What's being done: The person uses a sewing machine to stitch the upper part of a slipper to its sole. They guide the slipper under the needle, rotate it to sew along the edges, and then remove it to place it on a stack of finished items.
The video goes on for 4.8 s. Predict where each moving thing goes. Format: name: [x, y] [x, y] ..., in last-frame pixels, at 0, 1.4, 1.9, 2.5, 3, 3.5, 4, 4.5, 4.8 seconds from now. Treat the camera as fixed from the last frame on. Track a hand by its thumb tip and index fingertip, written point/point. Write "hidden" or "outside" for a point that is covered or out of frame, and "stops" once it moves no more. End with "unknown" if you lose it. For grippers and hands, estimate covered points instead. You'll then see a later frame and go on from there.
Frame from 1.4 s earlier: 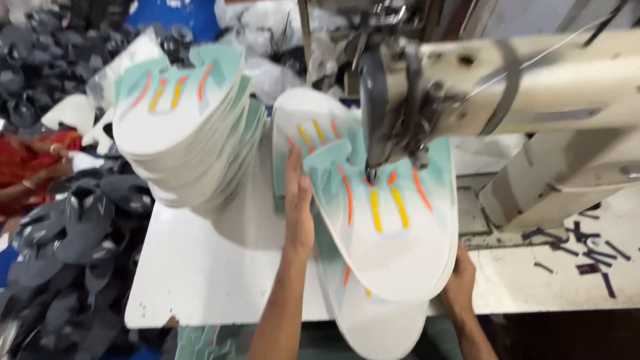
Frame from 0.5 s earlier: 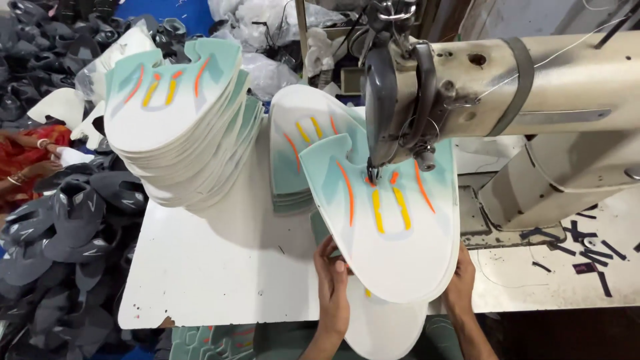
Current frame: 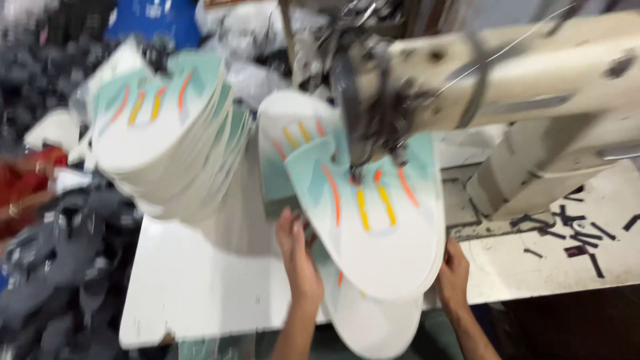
white and mint shoe upper: [375, 208] [378, 196] [378, 195] [381, 190] [387, 176] [372, 180] [369, 160] [376, 155] [386, 160]
red-handled thread snips: hidden hidden hidden hidden [472, 157] [456, 164] [442, 140] [453, 171] [435, 230]
left hand: [295, 229]/[289, 211] [364, 270]/[377, 263] [365, 271]/[380, 266] [367, 270]/[373, 252] [359, 221]/[347, 201] [348, 217]/[348, 201] [345, 188]/[345, 178] [330, 182]/[336, 173] [368, 209]/[366, 197]
right hand: [434, 247]/[436, 235] [428, 240]/[431, 223] [437, 235]/[430, 226] [431, 234]/[430, 222] [459, 158]/[457, 134] [424, 172]/[424, 160] [421, 147]/[415, 144] [424, 167]/[424, 154] [418, 221]/[424, 198]

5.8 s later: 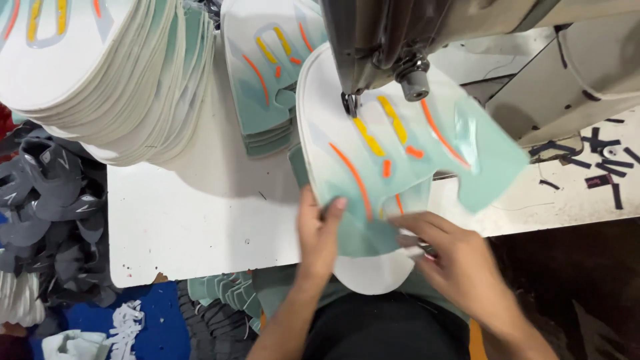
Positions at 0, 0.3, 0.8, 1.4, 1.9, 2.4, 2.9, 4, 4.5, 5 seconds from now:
white and mint shoe upper: [381, 128] [378, 145] [362, 95] [352, 58] [352, 58] [352, 58] [352, 58] [329, 50] [266, 34] [266, 34]
white and mint shoe upper: [374, 262] [374, 262] [374, 262] [368, 208] [380, 195] [376, 176] [376, 145] [373, 142] [373, 142] [365, 151]
red-handled thread snips: [420, 250] [489, 147] [483, 98] [435, 227] [479, 186] [475, 167] [481, 124] hidden [475, 107] [460, 158]
left hand: [341, 198]/[332, 178] [310, 191]/[298, 166] [285, 128]/[276, 107] [342, 231]/[305, 204] [331, 216]/[326, 183] [322, 176]/[321, 156] [316, 149]/[313, 132] [278, 69]/[265, 37] [254, 97]/[242, 80] [338, 204]/[331, 176]
right hand: [417, 256]/[394, 221] [452, 159]/[464, 114] [433, 106]/[438, 85] [418, 222]/[428, 199] [432, 193]/[434, 180] [429, 171]/[433, 149] [438, 132]/[440, 110] [391, 83]/[385, 61] [449, 104]/[476, 67] [415, 156]/[416, 137]

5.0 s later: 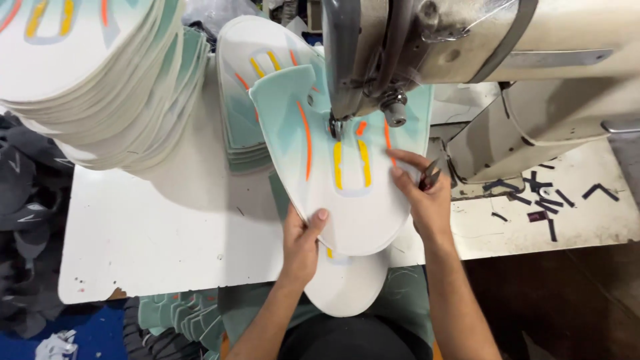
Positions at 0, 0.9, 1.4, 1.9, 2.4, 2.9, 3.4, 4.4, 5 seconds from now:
white and mint shoe upper: [351, 164] [355, 109] [376, 112] [375, 111] [368, 135] [364, 125] [350, 85] [349, 69] [349, 69]
white and mint shoe upper: [344, 266] [344, 266] [344, 266] [344, 266] [344, 266] [344, 266] [344, 266] [359, 194] [355, 156]
red-handled thread snips: [431, 175] [426, 118] [400, 190] [440, 166] [397, 244] [454, 153] [450, 108] [444, 188] [441, 143]
left hand: [325, 211]/[317, 186] [320, 147]/[308, 126] [358, 184]/[346, 161] [322, 153]/[320, 137] [321, 209]/[302, 185] [283, 170]/[273, 150] [252, 137]/[252, 120] [309, 192]/[306, 169] [307, 153]/[300, 132]
right hand: [393, 171]/[393, 155] [397, 122]/[398, 107] [383, 174]/[399, 143] [409, 159]/[412, 128] [386, 245]/[371, 206] [413, 152]/[418, 129] [421, 108]/[419, 92] [413, 186]/[420, 158] [412, 141]/[411, 134]

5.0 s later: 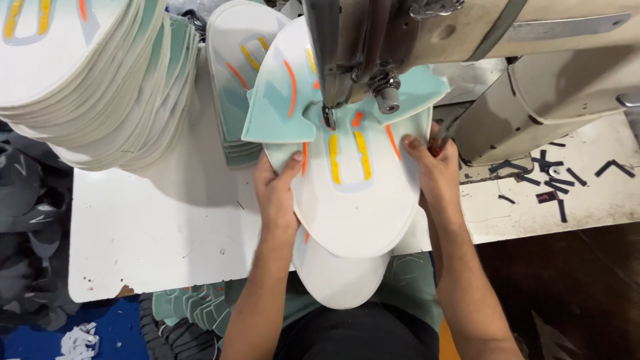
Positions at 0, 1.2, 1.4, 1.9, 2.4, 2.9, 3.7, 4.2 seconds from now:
white and mint shoe upper: [328, 62] [264, 54] [252, 42] stops
white and mint shoe upper: [349, 158] [353, 154] [353, 154] [351, 150] [345, 113] [350, 106] [359, 120] [354, 143]
red-handled thread snips: [440, 140] [445, 133] [445, 131] [435, 138] [427, 98] [426, 132] [410, 185] [451, 169]
left hand: [301, 156]/[294, 134] [239, 86]/[235, 60] [243, 119]/[235, 102] [322, 192]/[306, 163] [311, 144]/[293, 119] [290, 132]/[291, 114] [298, 148]/[293, 127] [295, 206]/[275, 177]
right hand: [409, 139]/[408, 131] [411, 73]/[415, 61] [418, 136]/[438, 99] [397, 139]/[398, 117] [397, 107]/[398, 86] [398, 123]/[405, 103] [393, 183]/[398, 150] [441, 163]/[440, 130]

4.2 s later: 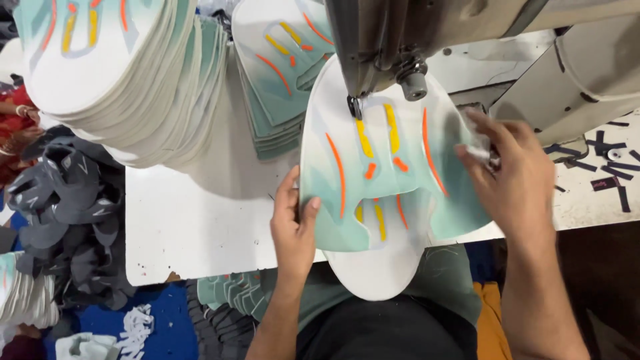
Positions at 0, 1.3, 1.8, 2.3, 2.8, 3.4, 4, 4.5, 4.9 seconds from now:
white and mint shoe upper: [378, 133] [350, 56] [350, 56] [350, 56] [350, 56] [321, 46] [321, 42] [270, 34] [270, 34]
white and mint shoe upper: [370, 222] [368, 219] [377, 180] [371, 157] [368, 137] stops
red-handled thread snips: [484, 155] [443, 219] [475, 175] [469, 148] [475, 140] hidden hidden [461, 132] [466, 118]
left hand: [320, 198]/[300, 170] [346, 242]/[320, 218] [322, 187]/[320, 163] [323, 158]/[317, 138] [282, 143]/[272, 123] [290, 67]/[273, 32] [286, 57]/[270, 28] [260, 89]/[250, 70] [336, 186]/[332, 159]
right hand: [472, 149]/[471, 114] [419, 222]/[431, 211] [436, 177]/[433, 161] [429, 150]/[428, 139] [502, 103]/[468, 108] [409, 74]/[407, 64] [376, 60]/[355, 40] [432, 139]/[450, 102] [418, 132]/[417, 110]

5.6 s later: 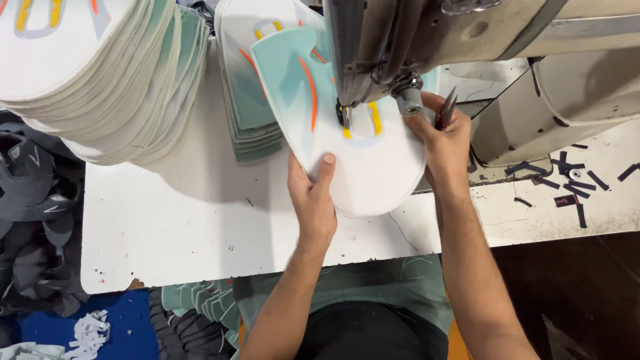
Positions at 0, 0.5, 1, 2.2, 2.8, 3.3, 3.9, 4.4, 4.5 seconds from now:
white and mint shoe upper: [361, 117] [366, 116] [370, 115] [353, 103] [368, 110] [369, 112] [378, 124] [373, 137] [367, 138]
red-handled thread snips: [446, 110] [435, 164] [429, 181] [438, 103] [431, 167] [422, 203] [433, 185] [415, 222] [459, 192]
left hand: [330, 155]/[314, 130] [319, 163]/[308, 140] [366, 178]/[371, 160] [349, 177]/[343, 156] [310, 158]/[310, 142] [343, 172]/[340, 155] [312, 143]/[314, 126] [339, 202]/[327, 179] [314, 196]/[298, 173]
right hand: [407, 114]/[410, 96] [408, 151]/[421, 125] [406, 165]/[418, 136] [402, 106]/[407, 87] [404, 157]/[417, 128] [403, 192]/[395, 172] [410, 176]/[417, 143] [406, 227]/[402, 179] [439, 199]/[437, 173]

